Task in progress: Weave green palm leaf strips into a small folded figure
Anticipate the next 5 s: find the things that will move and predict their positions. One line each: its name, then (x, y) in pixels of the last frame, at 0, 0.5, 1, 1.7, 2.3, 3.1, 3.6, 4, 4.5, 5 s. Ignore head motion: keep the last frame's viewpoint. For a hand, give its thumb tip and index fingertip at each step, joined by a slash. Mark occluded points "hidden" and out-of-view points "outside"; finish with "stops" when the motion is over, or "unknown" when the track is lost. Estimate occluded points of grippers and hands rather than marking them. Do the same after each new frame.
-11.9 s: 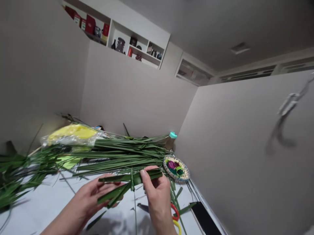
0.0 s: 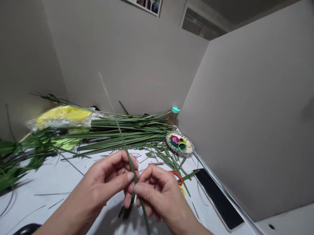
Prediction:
folded green palm leaf figure with long stem: (134, 185) (138, 185) (140, 183) (141, 186) (141, 184) (140, 180) (144, 183) (144, 183) (144, 186) (143, 186)
left hand: (141, 169)/(140, 168) (142, 170)/(142, 169) (144, 166)/(143, 162) (145, 174)/(140, 178) (153, 180)/(146, 174) unknown
right hand: (127, 182)/(140, 189) (137, 176)/(139, 189) (138, 188)/(141, 189) (142, 190)/(148, 196) (143, 185)/(143, 185) (146, 193)/(145, 183) (149, 190)/(150, 185) (148, 191)/(150, 186) (149, 186)/(152, 180) (146, 189)/(146, 179)

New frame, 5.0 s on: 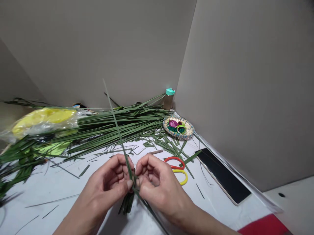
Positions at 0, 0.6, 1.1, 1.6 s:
folded green palm leaf figure with long stem: (132, 185) (125, 187) (119, 188) (119, 203)
left hand: (136, 174)/(132, 169) (129, 168)/(125, 175) (126, 165)/(123, 164) (124, 156)/(119, 179)
right hand: (136, 187)/(136, 176) (124, 192)/(130, 186) (121, 197)/(130, 193) (120, 211)/(128, 206)

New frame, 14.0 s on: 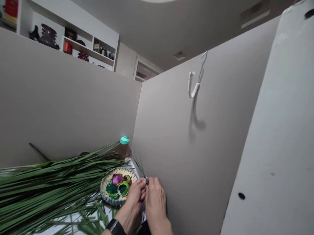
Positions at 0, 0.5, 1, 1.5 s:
folded green palm leaf figure with long stem: (144, 179) (143, 182) (141, 185) (128, 170)

